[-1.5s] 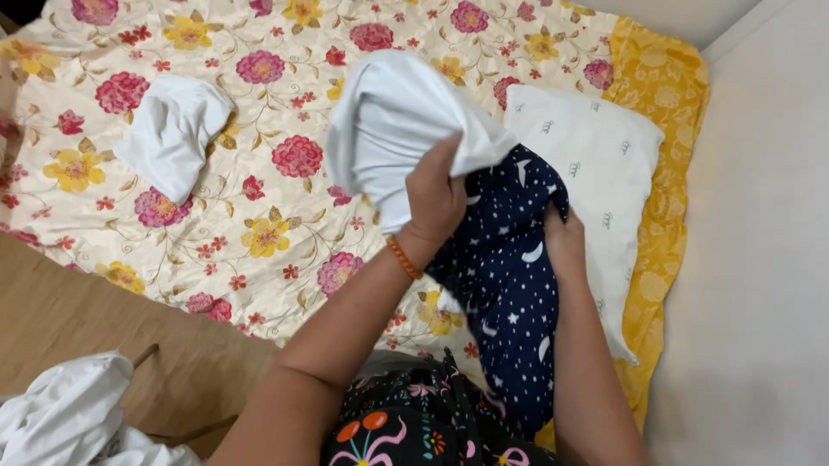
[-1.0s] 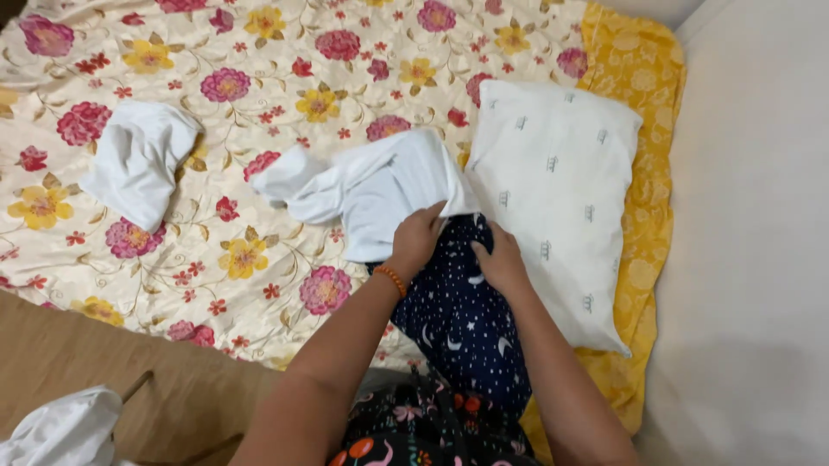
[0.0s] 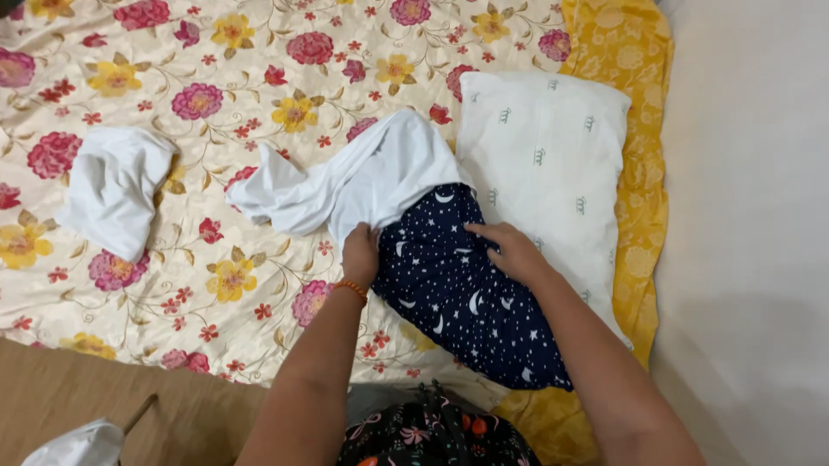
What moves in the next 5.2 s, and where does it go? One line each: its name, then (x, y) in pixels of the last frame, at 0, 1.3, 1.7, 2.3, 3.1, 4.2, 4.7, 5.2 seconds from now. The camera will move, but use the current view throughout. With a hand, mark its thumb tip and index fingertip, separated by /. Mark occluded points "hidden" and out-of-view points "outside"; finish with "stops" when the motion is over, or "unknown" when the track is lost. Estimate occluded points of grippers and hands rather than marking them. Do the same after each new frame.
navy moon-and-star pillow: (453, 278) (503, 220) (504, 215) (488, 196) (471, 222) (498, 233) (467, 241) (459, 233)
white pillowcase: (369, 181) (347, 209) (345, 206) (335, 192) (328, 226) (374, 250) (311, 205) (266, 248)
left hand: (378, 226)/(371, 228) (411, 276)/(393, 296) (400, 279)/(388, 289) (399, 227)/(387, 230) (406, 296)/(408, 287) (297, 261)/(287, 274) (165, 191)/(182, 180) (283, 286)/(281, 279)
right hand: (493, 255)/(469, 223) (438, 285)/(445, 244) (452, 301)/(442, 243) (459, 180)/(461, 156) (427, 279)/(418, 247) (488, 286)/(495, 294) (467, 275)/(471, 281) (395, 285)/(411, 281)

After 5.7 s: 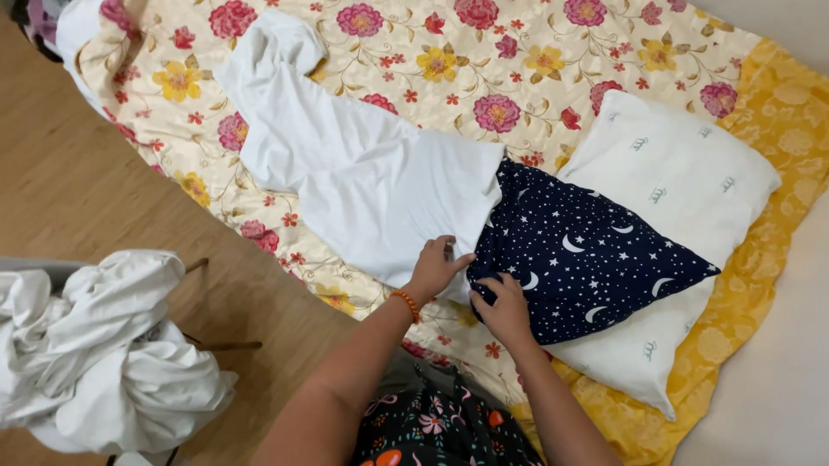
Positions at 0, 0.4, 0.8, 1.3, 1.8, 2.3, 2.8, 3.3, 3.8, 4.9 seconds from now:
navy moon-and-star pillow: (560, 252) (569, 258) (573, 276) (536, 303) (519, 329) (520, 314) (561, 290) (543, 250) (535, 253) (633, 255)
white pillowcase: (376, 188) (376, 197) (398, 193) (389, 191) (385, 202) (417, 202) (450, 195) (417, 161) (402, 170) (436, 200)
left hand: (472, 257)/(450, 238) (466, 242)/(458, 226) (467, 223)/(471, 217) (489, 208)/(476, 186) (527, 229)/(525, 229) (502, 255)/(503, 211) (550, 243)/(535, 244) (489, 246)/(464, 217) (424, 230)/(419, 225) (430, 241)/(434, 235)
right hand: (472, 292)/(480, 283) (501, 263)/(505, 246) (569, 200)/(588, 184) (523, 258)/(528, 244) (507, 293)/(515, 270) (534, 257)/(556, 244) (584, 195)/(599, 190) (583, 289)/(633, 278) (610, 270)/(652, 249) (543, 249)/(543, 249)

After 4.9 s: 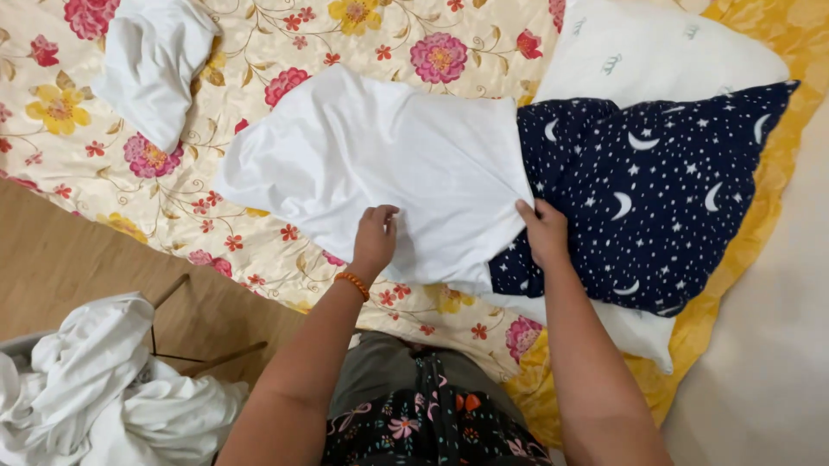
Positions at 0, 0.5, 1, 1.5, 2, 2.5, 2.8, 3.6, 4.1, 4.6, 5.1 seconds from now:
navy moon-and-star pillow: (615, 194) (612, 207) (614, 214) (601, 197) (586, 206) (631, 213) (617, 191) (626, 192) (621, 187) (624, 202) (629, 210)
white pillowcase: (389, 175) (391, 183) (413, 178) (415, 181) (407, 198) (452, 204) (450, 190) (453, 185) (455, 174) (439, 201) (444, 208)
left hand: (392, 222)/(396, 214) (397, 183)/(379, 193) (403, 153)/(412, 162) (384, 241)/(370, 229) (417, 287)/(407, 257) (452, 281)/(457, 270) (381, 276)/(373, 261) (393, 205)/(385, 209) (359, 170)/(363, 179) (441, 303)/(438, 295) (417, 255)/(421, 252)
right hand: (517, 205)/(518, 204) (520, 209)/(517, 210) (516, 206)/(513, 207) (528, 203)/(519, 205) (464, 278)/(468, 272) (570, 235)/(568, 231) (558, 230)/(561, 228) (576, 197)/(577, 199) (565, 193)/(565, 193) (554, 227)/(556, 227) (554, 262)/(564, 252)

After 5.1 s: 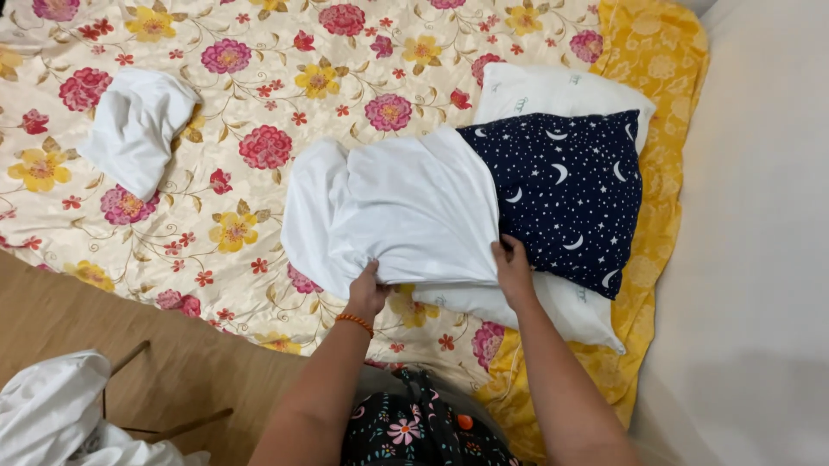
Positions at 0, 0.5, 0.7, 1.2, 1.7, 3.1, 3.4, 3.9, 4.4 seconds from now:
navy moon-and-star pillow: (547, 194) (518, 198) (505, 196) (455, 213) (467, 206) (516, 227) (524, 236) (487, 260) (465, 279)
white pillowcase: (395, 214) (381, 182) (353, 182) (288, 175) (289, 182) (317, 203) (328, 206) (309, 199) (298, 210)
left hand: (376, 261)/(381, 262) (319, 206)/(308, 188) (295, 206)/(287, 195) (155, 184)/(136, 171) (299, 229)/(291, 208) (379, 211)/(384, 200) (381, 204)/(385, 195) (415, 202)/(424, 190) (373, 231)/(377, 215)
right hand: (494, 243)/(503, 237) (435, 242)/(446, 231) (419, 250)/(431, 245) (364, 227)/(377, 222) (380, 243)/(388, 233) (435, 162)/(444, 166) (447, 171)/(456, 169) (422, 230)/(425, 232) (430, 255)/(434, 232)

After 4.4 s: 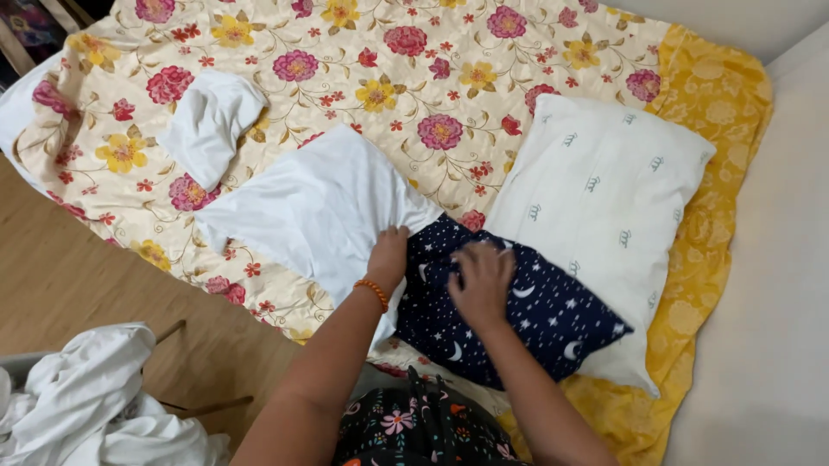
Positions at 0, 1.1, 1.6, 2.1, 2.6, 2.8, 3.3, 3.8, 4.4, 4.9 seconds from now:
navy moon-and-star pillow: (486, 304) (487, 294) (536, 249) (556, 275) (573, 276) (576, 270) (556, 262) (553, 247) (554, 246) (574, 271)
white pillowcase: (330, 220) (361, 198) (385, 194) (395, 206) (407, 217) (411, 227) (396, 225) (391, 216) (390, 219) (450, 204)
left hand: (400, 246)/(405, 230) (485, 227)/(481, 224) (444, 230)/(449, 213) (427, 279)/(433, 267) (405, 280)/(417, 258) (388, 281)/(396, 254) (386, 247)/(385, 220) (397, 223)/(396, 222) (404, 208)/(403, 211) (502, 251)/(503, 239)
right hand: (453, 277)/(460, 255) (512, 270)/(514, 239) (530, 239)/(535, 220) (455, 273)/(470, 269) (522, 286)/(513, 279) (546, 289)/(536, 303) (500, 286)/(506, 283) (504, 264)/(505, 263) (501, 269)/(504, 269) (504, 287)/(507, 279)

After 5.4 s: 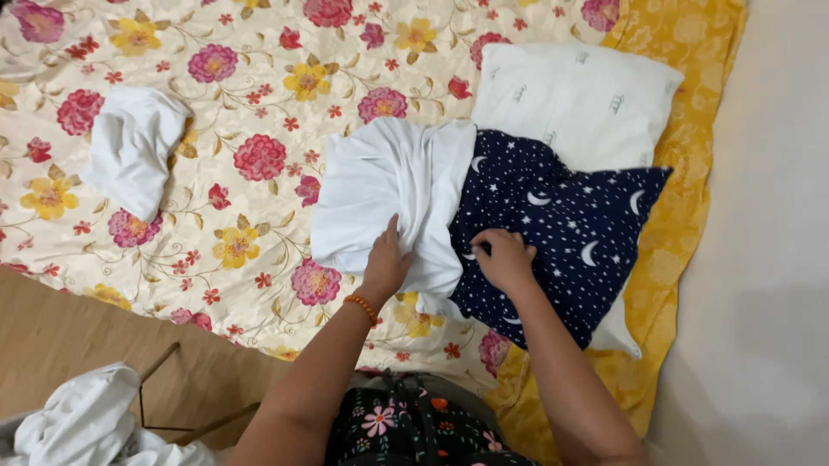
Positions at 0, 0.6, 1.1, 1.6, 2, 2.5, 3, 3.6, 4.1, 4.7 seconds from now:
navy moon-and-star pillow: (538, 233) (544, 231) (555, 250) (552, 256) (534, 288) (546, 324) (534, 304) (541, 288) (521, 292) (541, 294)
white pillowcase: (391, 205) (399, 201) (406, 195) (405, 205) (403, 227) (409, 242) (404, 257) (396, 252) (413, 246) (448, 211)
left hand: (412, 253)/(392, 213) (391, 256)/(391, 228) (381, 254)/(382, 226) (379, 245)/(377, 236) (351, 166)/(353, 150) (362, 152)/(362, 147) (371, 174)/(373, 175) (376, 187)/(371, 190) (386, 193)/(380, 175) (372, 198)/(369, 165)
right hand: (476, 252)/(475, 246) (463, 157)/(468, 170) (516, 169)/(530, 174) (518, 184)/(516, 180) (505, 241)/(503, 239) (522, 273)/(521, 266) (514, 232)/(505, 222) (440, 190)/(452, 201) (501, 166)/(491, 171) (589, 206)/(594, 196)

